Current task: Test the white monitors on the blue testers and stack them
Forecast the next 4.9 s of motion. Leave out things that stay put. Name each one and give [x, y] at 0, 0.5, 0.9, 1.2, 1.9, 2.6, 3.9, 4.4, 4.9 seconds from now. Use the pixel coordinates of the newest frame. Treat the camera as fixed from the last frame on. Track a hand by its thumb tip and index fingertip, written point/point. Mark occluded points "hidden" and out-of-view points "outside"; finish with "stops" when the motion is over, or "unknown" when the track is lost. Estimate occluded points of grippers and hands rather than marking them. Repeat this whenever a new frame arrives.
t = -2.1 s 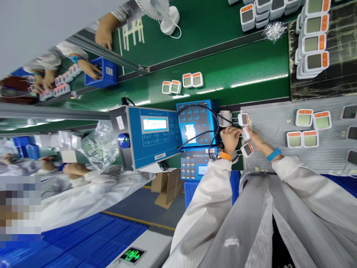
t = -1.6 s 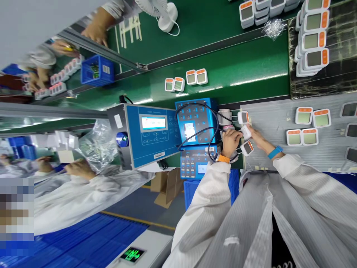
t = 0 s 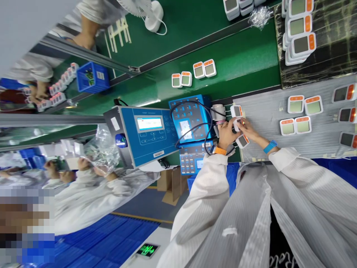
white monitor with orange buttons: [242, 141] [243, 141] [242, 143] [253, 136] outside stops
white monitor with orange buttons: [296, 104] [296, 104] [296, 104] [296, 104] [296, 104] [289, 106] hidden [242, 143] [241, 143]
left hand: [241, 131]/[236, 119] [228, 136]/[226, 131] [235, 146]/[238, 146] [239, 144]/[239, 142] [236, 143]/[239, 141] [238, 141]/[241, 141] [237, 144]/[240, 143] [239, 145]/[241, 146] [239, 146]/[241, 146]
right hand: [236, 123]/[236, 121] [251, 146]/[242, 135] [246, 150]/[241, 139] [253, 144]/[254, 131] [343, 41]/[338, 41] [280, 116]/[283, 103] unknown

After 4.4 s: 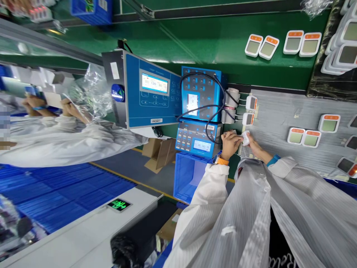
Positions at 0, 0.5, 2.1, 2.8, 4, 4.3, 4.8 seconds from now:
white monitor with orange buttons: [353, 122] [353, 122] [353, 122] [353, 122] outside outside outside
white monitor with orange buttons: [352, 142] [352, 142] [352, 142] [352, 142] [352, 142] [352, 142] outside
white monitor with orange buttons: [310, 44] [310, 44] [311, 111] [305, 117] stops
white monitor with orange buttons: [293, 42] [293, 42] [295, 109] [290, 112] stops
white monitor with orange buttons: [254, 45] [254, 45] [291, 31] [272, 128] [267, 131] stops
white monitor with orange buttons: [269, 48] [269, 48] [305, 32] [286, 131] [282, 132] stops
left hand: [242, 139]/[243, 140] [241, 140]/[242, 141] [293, 55]/[279, 44] [287, 137]/[272, 125] [349, 122]/outside [342, 145]/[355, 133] outside

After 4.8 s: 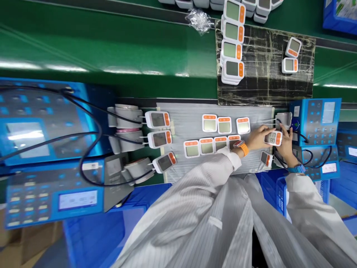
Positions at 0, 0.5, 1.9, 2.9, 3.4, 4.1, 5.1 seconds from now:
white monitor with orange buttons: [273, 138] [265, 134] [291, 57] stops
white monitor with orange buttons: [243, 125] [243, 125] [250, 127] [258, 122] [260, 123] [260, 122] [264, 121]
left hand: [271, 145]/[276, 130] [264, 141]/[269, 125] [251, 135]/[250, 116] [257, 127]/[261, 115] [259, 127]/[263, 116] [261, 127]/[263, 116] [234, 126]/[222, 117]
right hand: [274, 139]/[271, 139] [275, 135]/[272, 127] unknown

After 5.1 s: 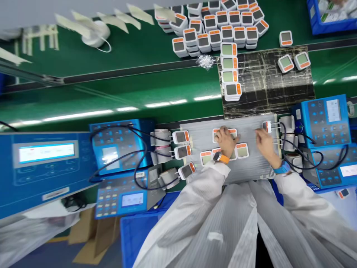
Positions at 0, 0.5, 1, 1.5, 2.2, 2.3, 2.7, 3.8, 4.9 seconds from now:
white monitor with orange buttons: [274, 163] [274, 163] [274, 163] [274, 163] [274, 163] [274, 163] [274, 163] [274, 163] [283, 164]
white monitor with orange buttons: [231, 134] [252, 140] [265, 145] [265, 145] stops
left hand: [240, 134]/[229, 128] [253, 146]/[251, 133] [268, 151]/[265, 139] [269, 150]/[265, 139] [268, 151]/[265, 139] [268, 150]/[265, 139] [268, 150]/[267, 138] [269, 149]/[272, 138] [279, 171]/[283, 158]
right hand: [257, 134]/[252, 129] [255, 140]/[254, 139] [272, 141]/[269, 143] [271, 141]/[268, 143] [272, 146]/[270, 148] [273, 145]/[270, 148] [274, 147]/[269, 148] [276, 148]/[272, 147] [283, 166]/[286, 171]

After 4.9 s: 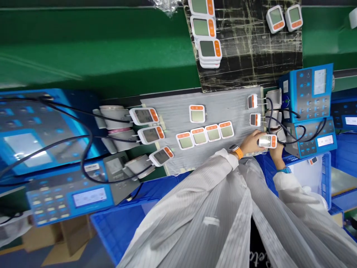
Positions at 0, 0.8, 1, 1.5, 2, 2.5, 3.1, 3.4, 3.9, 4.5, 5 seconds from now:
white monitor with orange buttons: [268, 141] [259, 124] [269, 110] [264, 55] [278, 25] stops
white monitor with orange buttons: [226, 130] [226, 130] [226, 130] [226, 130] [226, 130] [226, 130] [227, 130] [252, 141] [253, 142] stops
left hand: [264, 148]/[268, 135] [247, 146]/[247, 129] [253, 158]/[255, 155] [247, 155]/[246, 158] [247, 160]/[247, 158] [229, 140]/[220, 127] [230, 135]/[223, 125] [249, 145]/[252, 133] [251, 146]/[254, 136] stops
right hand: [267, 143]/[270, 147] [260, 125]/[263, 127] [269, 109]/[271, 111] [268, 46]/[269, 42] [255, 31]/[256, 32] [248, 127]/[248, 125] [239, 136]/[234, 132] [265, 144]/[258, 141] [262, 138]/[255, 139] [261, 139]/[256, 141] [262, 142]/[258, 144]

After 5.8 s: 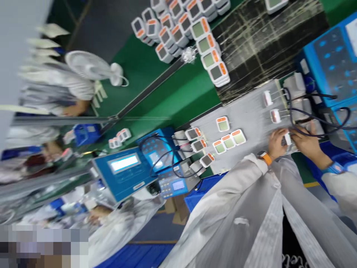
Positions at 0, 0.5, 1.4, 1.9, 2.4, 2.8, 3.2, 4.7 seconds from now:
white monitor with orange buttons: [199, 145] [199, 145] [199, 145] [198, 149] [208, 140] [234, 142] [240, 141] hidden
white monitor with orange buttons: [193, 133] [193, 133] [199, 132] [203, 134] [209, 137] [228, 143] [235, 140] hidden
white monitor with orange buttons: [207, 159] [207, 159] [207, 159] [207, 159] [212, 143] [243, 140] [248, 139] hidden
left hand: [287, 142]/[289, 131] [216, 144]/[214, 141] [187, 144]/[190, 139] [195, 150]/[197, 150] [211, 142]/[206, 130] [225, 139]/[232, 133] [233, 141]/[235, 132] [189, 152]/[189, 149]
right hand: [293, 137]/[286, 139] [257, 148]/[251, 144] [204, 138]/[197, 128] [204, 151]/[197, 145] [215, 145]/[206, 133] [240, 142]/[235, 131] [242, 142]/[240, 129] [224, 100]/[220, 96]

